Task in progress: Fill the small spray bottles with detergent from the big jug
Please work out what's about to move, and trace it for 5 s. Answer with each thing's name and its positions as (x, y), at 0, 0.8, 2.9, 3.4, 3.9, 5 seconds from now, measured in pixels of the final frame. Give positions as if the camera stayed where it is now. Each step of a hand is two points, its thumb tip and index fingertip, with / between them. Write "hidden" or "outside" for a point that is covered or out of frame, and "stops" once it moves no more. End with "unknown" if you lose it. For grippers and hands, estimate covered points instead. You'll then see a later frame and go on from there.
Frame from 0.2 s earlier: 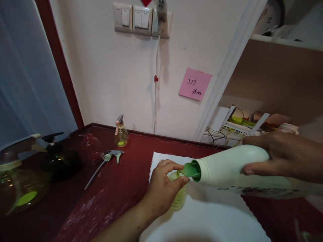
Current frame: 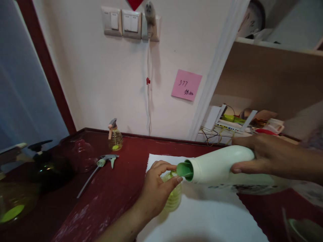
pale green detergent jug: (228, 169) (221, 153) (194, 153) stops
small ribbed yellow-green bottle: (172, 193) (177, 190) (173, 182) (192, 213) (195, 214) (197, 217)
grey and green spray head with tube: (305, 230) (305, 230) hidden hidden hidden (206, 194)
left hand: (180, 176)/(180, 171) (176, 175)/(175, 167) (189, 188)/(167, 160) outside/(190, 189) outside/(191, 189) outside/(194, 191)
right hand: (229, 165)/(241, 160) (240, 137)/(235, 145) unknown

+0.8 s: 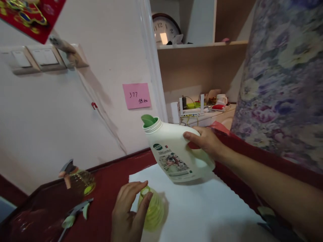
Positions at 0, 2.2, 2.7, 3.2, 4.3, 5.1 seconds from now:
pale green detergent jug: (175, 153) (164, 159) stops
small ribbed yellow-green bottle: (152, 210) (148, 203) (176, 223) (179, 223) (179, 226) (170, 236)
grey and green spray head with tube: (275, 223) hidden hidden hidden (168, 205) (160, 212)
left hand: (148, 194)/(147, 185) (162, 201)/(139, 181) outside/(170, 197) outside/(171, 197) outside/(172, 198) (181, 219)/(173, 207)

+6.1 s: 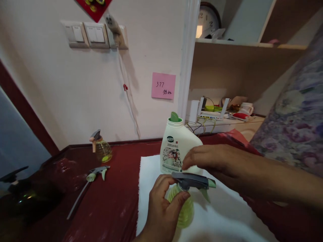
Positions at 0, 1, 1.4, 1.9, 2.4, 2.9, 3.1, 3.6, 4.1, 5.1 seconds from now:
small ribbed yellow-green bottle: (182, 208) (184, 207) (184, 207) (193, 204) (194, 199) (199, 202) (197, 203) (198, 203) (194, 203) (198, 203)
grey and green spray head with tube: (192, 182) (177, 177) (177, 179) (184, 178) (184, 176) stops
left hand: (186, 189)/(184, 186) (180, 187)/(175, 177) (180, 188)/(174, 180) unknown
right hand: (198, 168)/(184, 177) (196, 177)/(198, 176) (189, 196)/(182, 177) (184, 194)/(184, 180) (183, 197)/(185, 180) (186, 190)/(181, 184) (186, 194)/(184, 178) (184, 190)/(184, 184) (180, 193)/(184, 178) (187, 188)/(184, 183)

